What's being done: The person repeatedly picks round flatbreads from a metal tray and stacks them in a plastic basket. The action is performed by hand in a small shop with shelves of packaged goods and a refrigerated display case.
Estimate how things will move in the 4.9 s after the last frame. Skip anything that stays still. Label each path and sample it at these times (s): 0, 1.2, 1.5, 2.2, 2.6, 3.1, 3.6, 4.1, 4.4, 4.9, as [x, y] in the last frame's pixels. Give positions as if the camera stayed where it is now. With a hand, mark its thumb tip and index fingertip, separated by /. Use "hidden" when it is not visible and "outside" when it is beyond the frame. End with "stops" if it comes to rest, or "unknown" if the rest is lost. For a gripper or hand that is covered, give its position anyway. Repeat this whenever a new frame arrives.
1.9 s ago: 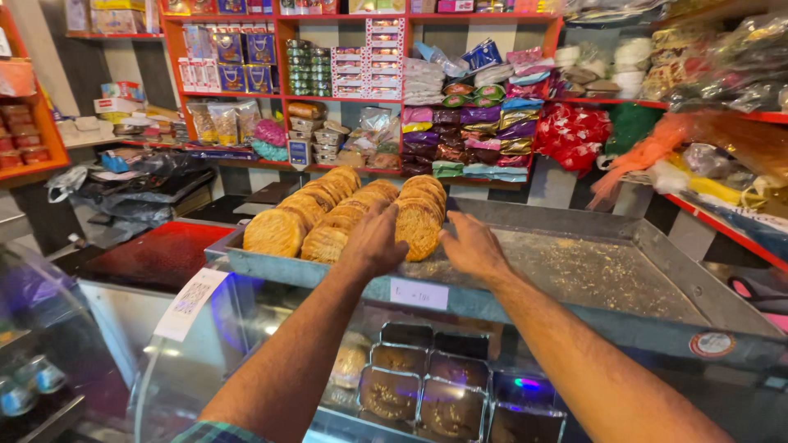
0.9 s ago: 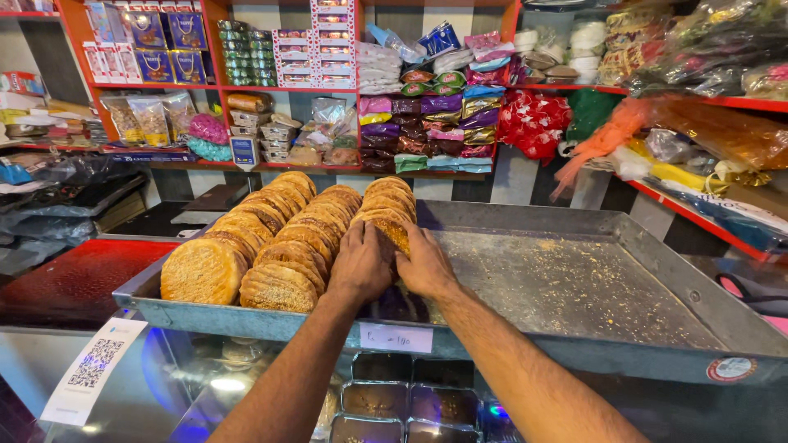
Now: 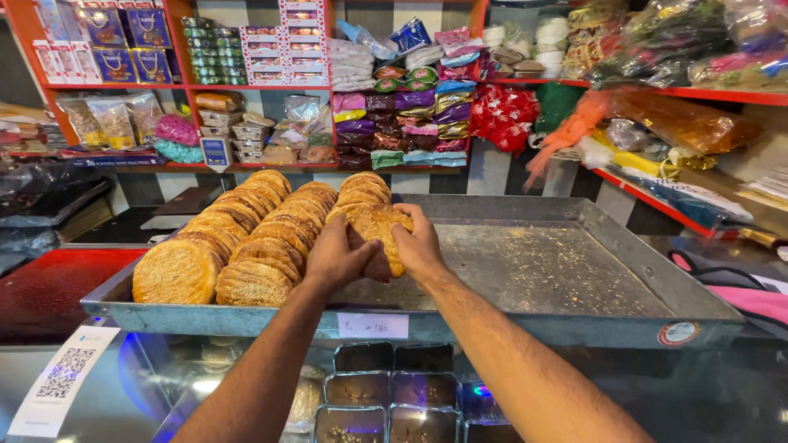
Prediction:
stack of round sesame flatbreads: [378, 239] [383, 311] [299, 417] outside outside hidden hidden hidden hidden hidden
left hand: [379, 243]/[347, 215] [362, 324]/[351, 302] outside/[254, 395] outside outside unknown
right hand: [391, 231]/[390, 209] [401, 316]/[415, 268] [311, 420]/[330, 359] outside outside outside outside outside outside unknown

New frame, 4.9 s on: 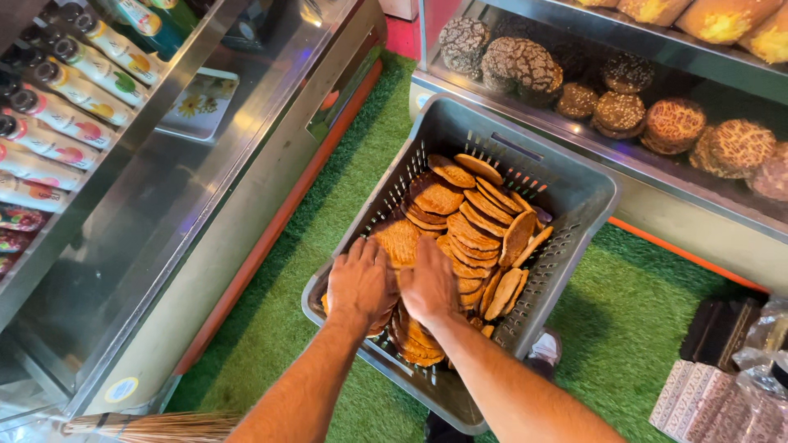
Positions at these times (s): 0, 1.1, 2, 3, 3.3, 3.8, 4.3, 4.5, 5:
left hand: [393, 286]/[382, 254] [398, 297]/[382, 255] [552, 51]/[545, 3] unknown
right hand: [406, 264]/[422, 237] [400, 274]/[399, 247] [582, 43]/[572, 18] unknown

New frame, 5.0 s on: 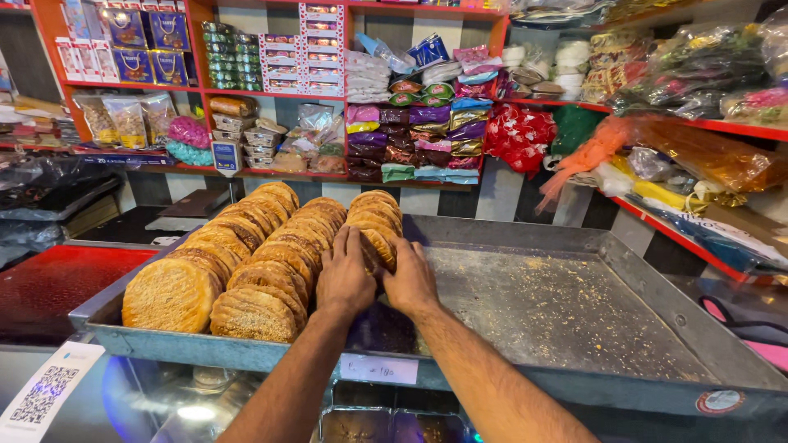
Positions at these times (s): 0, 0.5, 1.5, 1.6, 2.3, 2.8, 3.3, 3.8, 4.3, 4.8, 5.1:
stack of round sesame flatbreads: [371, 246] [373, 252] [372, 254] [372, 255] [412, 289] [366, 377] outside outside outside hidden hidden
left hand: [375, 272]/[354, 231] [364, 272]/[352, 231] [365, 261]/[345, 229] [372, 267]/[354, 224] [399, 303]/[400, 252] [351, 405]/[345, 334] outside outside unknown
right hand: [377, 271]/[390, 239] [384, 255]/[395, 247] [383, 255]/[403, 234] [387, 258]/[405, 233] [439, 301]/[438, 258] [401, 400]/[400, 342] outside outside unknown

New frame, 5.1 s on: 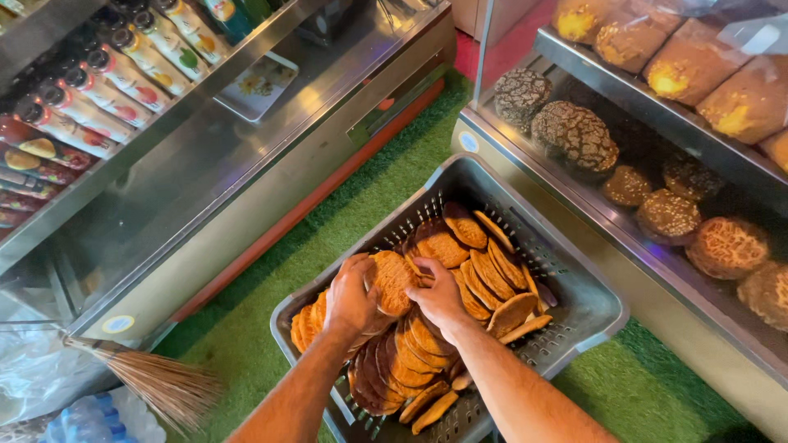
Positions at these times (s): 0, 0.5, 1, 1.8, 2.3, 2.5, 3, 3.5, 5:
left hand: [376, 290]/[374, 264] [372, 295]/[368, 277] [383, 307]/[385, 273] [380, 312]/[382, 273] [390, 280]/[385, 225] [409, 242]/[404, 176] outside unknown
right hand: [404, 292]/[414, 260] [407, 296]/[415, 270] [404, 297]/[398, 268] [433, 299]/[420, 265] [467, 260]/[453, 213] [500, 217]/[488, 159] outside unknown

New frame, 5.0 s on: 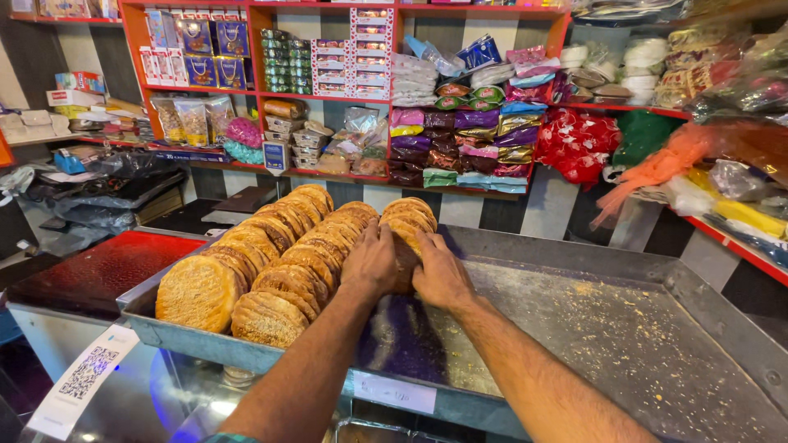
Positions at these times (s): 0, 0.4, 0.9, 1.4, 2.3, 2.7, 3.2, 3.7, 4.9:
stack of round sesame flatbreads: [404, 240] [404, 243] [406, 244] [417, 232] [416, 249] [404, 245] [408, 255] [347, 300] outside
left hand: [389, 257]/[384, 225] [387, 258]/[382, 224] [389, 260]/[391, 234] [385, 240]/[389, 211] [404, 244]/[400, 209] [389, 239]/[382, 208] [396, 257]/[391, 210] [330, 298]/[316, 232] outside
right hand: [418, 268]/[415, 234] [414, 266]/[414, 234] [415, 268]/[413, 238] [421, 240]/[442, 213] [424, 239]/[437, 214] [415, 251]/[425, 212] [421, 258]/[434, 217] [361, 292]/[375, 235] outside

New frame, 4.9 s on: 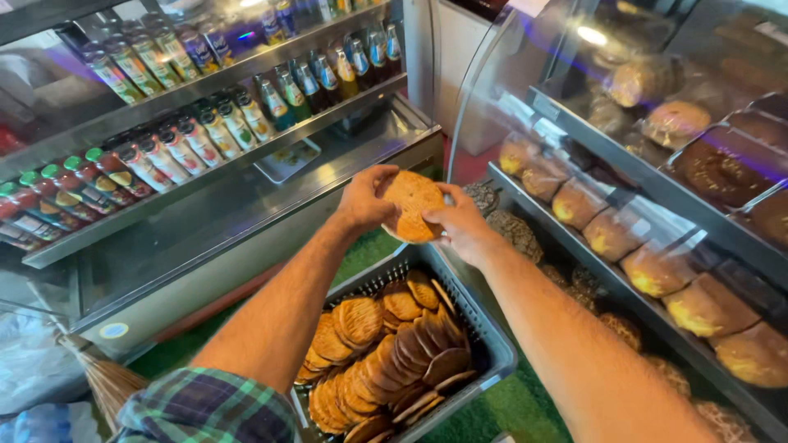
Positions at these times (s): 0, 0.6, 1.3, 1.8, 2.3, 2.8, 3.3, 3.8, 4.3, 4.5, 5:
stack of round sesame flatbreads: [410, 207] [383, 312] [374, 315] [375, 311] [381, 307] [383, 306] [387, 305] [391, 310] [391, 310] [391, 310] hidden
left hand: [401, 207]/[400, 169] [372, 308]/[363, 285] [360, 310]/[358, 297] [354, 307]/[354, 300] [360, 314]/[362, 295] [370, 323]/[371, 311] [376, 306]/[375, 293] [391, 280]/[391, 253] [429, 207]/[429, 176] [469, 161]/[471, 126] [656, 36]/outside
right hand: [421, 211]/[435, 184] [393, 322]/[407, 307] [380, 326]/[399, 324] [387, 326]/[401, 314] [387, 327]/[401, 313] [389, 330]/[403, 316] [398, 310]/[412, 293] [417, 267]/[436, 244] [467, 186]/[489, 156] [508, 136]/[533, 101] [708, 11]/outside

